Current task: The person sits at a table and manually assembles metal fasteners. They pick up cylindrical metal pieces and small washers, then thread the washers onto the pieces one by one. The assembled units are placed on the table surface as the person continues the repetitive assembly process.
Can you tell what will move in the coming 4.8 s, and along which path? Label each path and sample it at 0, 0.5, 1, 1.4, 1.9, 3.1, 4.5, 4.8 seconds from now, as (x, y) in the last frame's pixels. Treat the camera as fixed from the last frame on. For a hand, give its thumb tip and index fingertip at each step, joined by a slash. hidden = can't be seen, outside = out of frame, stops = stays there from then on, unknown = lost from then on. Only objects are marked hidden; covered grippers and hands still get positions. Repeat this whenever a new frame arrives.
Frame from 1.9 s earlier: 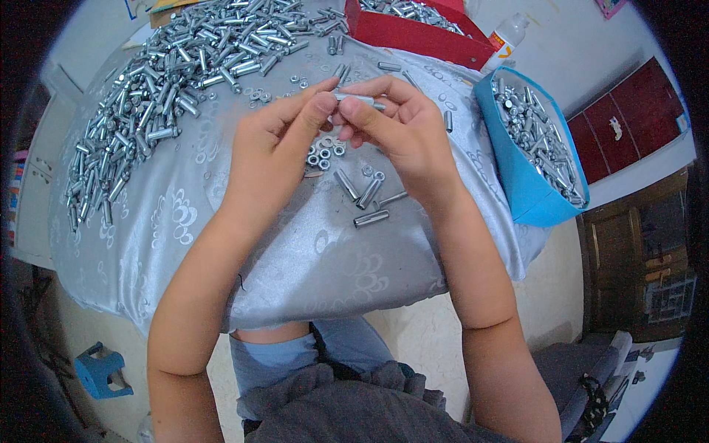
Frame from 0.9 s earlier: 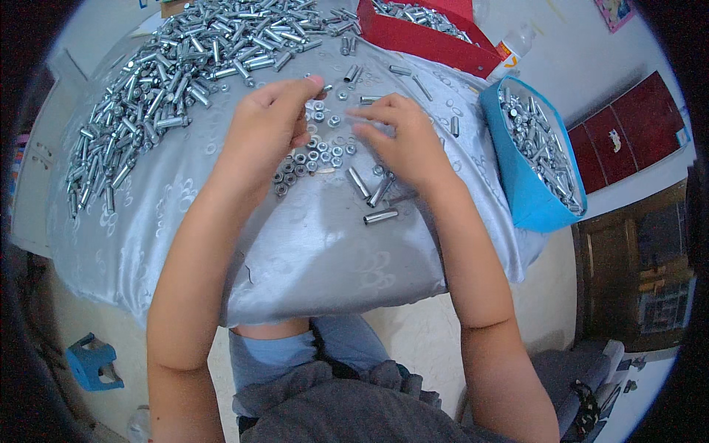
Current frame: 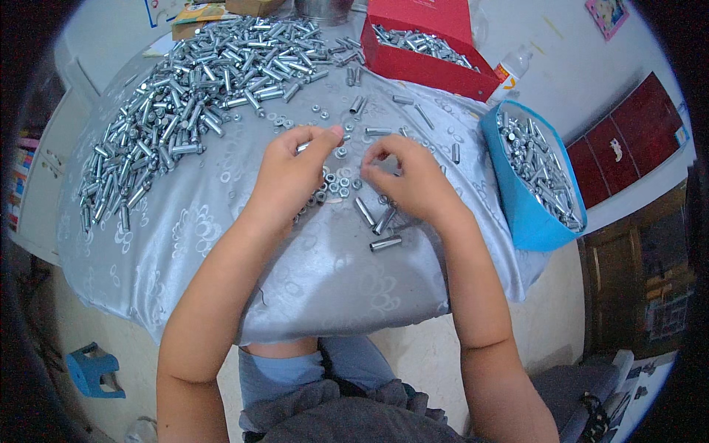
metal sleeve anchor bolt: (310, 144) (346, 153) (335, 156) (322, 158) (230, 91) (337, 136) (325, 132) (336, 140)
flat metal washer: (363, 169) (356, 150) (352, 150) hidden hidden hidden hidden hidden
metal hex nut: hidden hidden hidden hidden hidden hidden (359, 184) (346, 138)
left hand: (340, 130)/(340, 148) (346, 142)/(343, 161) (339, 140)/(335, 155) (356, 138)/(363, 160) (219, 75)/(235, 84) (340, 126)/(340, 150) (329, 113)/(332, 136) (335, 124)/(334, 149)
right hand: (370, 173)/(370, 161) (366, 151)/(364, 138) (362, 150)/(361, 144) (362, 156)/(362, 140) (291, 182)/(284, 172) (353, 130)/(351, 124) (367, 185)/(366, 172) (352, 146)/(351, 132)

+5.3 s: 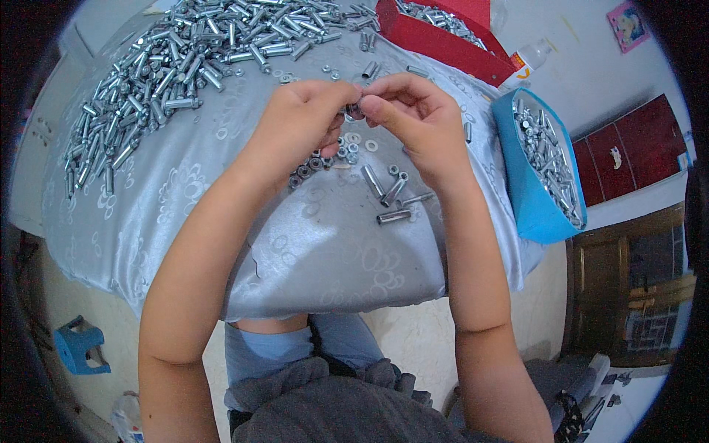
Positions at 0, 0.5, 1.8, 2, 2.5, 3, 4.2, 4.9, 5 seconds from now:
metal anchor sleeve: (373, 183) (373, 183) (373, 183) (373, 183) (373, 183) (373, 183) (373, 183) (375, 166) (379, 136)
metal hex nut: (361, 100) (366, 115) (367, 106) (361, 109) hidden hidden hidden hidden hidden
left hand: (356, 89)/(354, 117) (360, 89)/(356, 115) (354, 80)/(352, 91) (353, 84)/(351, 95) (360, 84)/(361, 100) (382, 167)/(379, 162) (377, 176)/(391, 162) (369, 170)/(387, 150) (373, 148)/(381, 121)
right hand: (369, 105)/(367, 90) (375, 106)/(361, 108) (368, 122)/(376, 91) (366, 129)/(368, 106) (367, 110)/(373, 134) (449, 62)/(426, 76) (421, 83)/(420, 93) (426, 116)/(434, 113) (416, 113)/(424, 112)

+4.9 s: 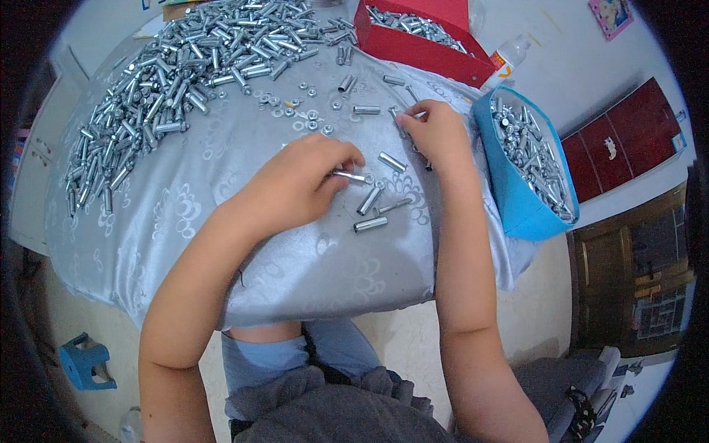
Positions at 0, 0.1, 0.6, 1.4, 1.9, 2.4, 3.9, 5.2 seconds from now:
metal anchor sleeve: (349, 176) (351, 147) (324, 116) (327, 124) (318, 125) (309, 96) (321, 104) (282, 64)
threaded metal bolt: hidden hidden (366, 92) (340, 101) (332, 98) (326, 96) (340, 103) (297, 58)
flat metal washer: (345, 156) (345, 156) (345, 156) (345, 156) (345, 156) (346, 156) (331, 104) hidden
left hand: (344, 181)/(360, 160) (345, 159)/(352, 133) (322, 116)/(320, 101) (337, 138)/(323, 100) (324, 134)/(321, 96) (297, 87)/(306, 105) (309, 92)/(319, 104) (277, 66)/(284, 85)
right hand: (403, 123)/(411, 120) (393, 121)/(402, 119) (378, 81)/(380, 72) (342, 118)/(343, 94) (336, 125)/(336, 99) (356, 158)/(353, 147) (347, 110)/(350, 102) (296, 171)/(292, 162)

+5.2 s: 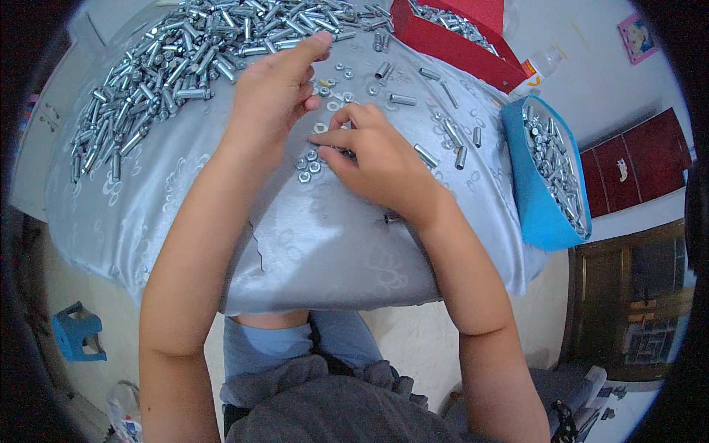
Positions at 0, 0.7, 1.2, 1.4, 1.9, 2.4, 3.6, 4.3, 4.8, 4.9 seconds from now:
metal anchor sleeve: (330, 39) hidden hidden hidden hidden hidden (359, 100) (351, 92) stops
metal hex nut: hidden hidden (336, 139) (366, 92) (372, 90) hidden (374, 98) (368, 94) (369, 96) (372, 98)
left hand: (326, 40)/(327, 62) (332, 46)/(334, 69) (342, 56)/(339, 78) (358, 72)/(353, 89) (370, 75)/(351, 102) (379, 85)/(368, 113) (371, 80)/(356, 110) (354, 61)/(352, 95) (353, 62)/(349, 99) (354, 65)/(350, 102)
right hand: (329, 153)/(325, 143) (329, 161)/(324, 146) (346, 139)/(348, 128) (369, 99)/(370, 92) (380, 96)/(382, 88) (384, 102)/(391, 90) (381, 99)/(375, 87) (378, 97)/(372, 82) (372, 112)/(380, 104) (369, 116)/(380, 96)

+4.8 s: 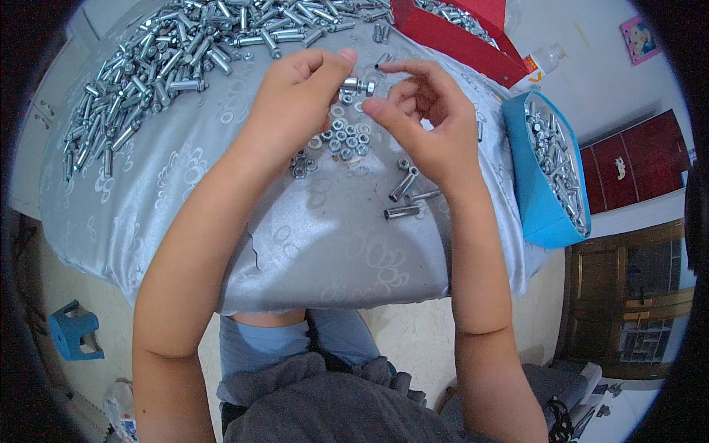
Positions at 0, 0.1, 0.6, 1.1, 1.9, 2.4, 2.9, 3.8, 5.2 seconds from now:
metal anchor sleeve: (350, 84) (352, 88) (355, 91) (358, 96) (363, 103) (367, 98) (378, 86) hidden hidden
metal anchor sleeve: (402, 187) (402, 187) (402, 187) (402, 187) (402, 187) (402, 187) (402, 187) (402, 187) (374, 78)
flat metal washer: (361, 85) (363, 89) (365, 93) (368, 98) hidden hidden hidden hidden hidden
metal hex nut: (370, 87) (373, 90) (373, 94) (374, 101) (382, 104) (388, 106) hidden hidden hidden
left hand: (354, 52)/(349, 90) (355, 55)/(350, 93) (364, 61)/(356, 90) (366, 64)/(355, 98) (368, 67)/(356, 103) (379, 71)/(366, 97) (381, 72)/(376, 87) (388, 94)/(375, 84) (374, 92)/(369, 83)
right hand: (373, 104)/(382, 96) (370, 109)/(382, 88) (377, 116)/(389, 88) (372, 120)/(386, 91) (369, 120)/(383, 108) (383, 96)/(390, 139) (402, 76)/(389, 134) (457, 103)/(464, 107) (426, 205)/(426, 191)

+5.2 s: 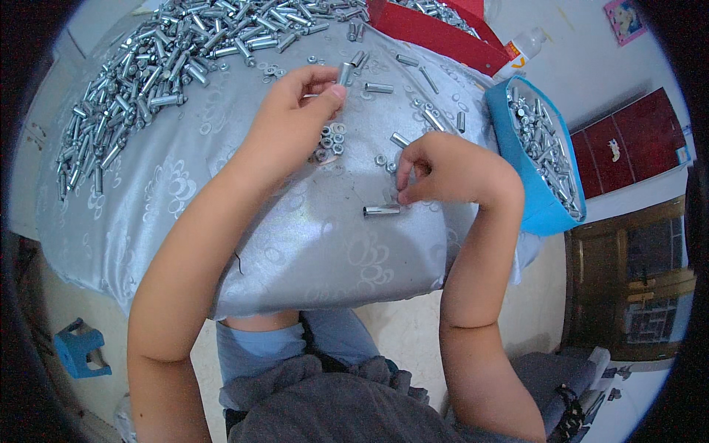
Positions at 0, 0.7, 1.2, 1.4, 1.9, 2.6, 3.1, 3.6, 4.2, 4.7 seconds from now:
metal anchor sleeve: (345, 76) (358, 91) (362, 84) (375, 84) (349, 90) (290, 55) (301, 61) (303, 62) (323, 84) (327, 67)
threaded metal bolt: (401, 199) (392, 71) (396, 69) (388, 68) (349, 121) (305, 57) (316, 64) (318, 66) hidden hidden
small metal washer: hidden hidden hidden hidden hidden (336, 106) (338, 113) (348, 112) (336, 87) (350, 56)
left hand: (345, 91)/(342, 82) (347, 83)/(353, 91) (346, 81)/(356, 88) (362, 93)/(362, 85) (352, 78)/(352, 64) (279, 46)/(285, 56) (285, 55)/(294, 62) (288, 56)/(295, 64) (310, 71)/(316, 79) (317, 53)/(333, 73)
right hand: (409, 201)/(408, 186) (406, 65)/(397, 61) (405, 68)/(397, 62) (391, 74)/(377, 70) (492, 50)/(465, 46) (346, 114)/(347, 100) (344, 115)/(350, 104) (351, 114)/(359, 104) (352, 90)/(355, 79) (353, 58)/(351, 48)

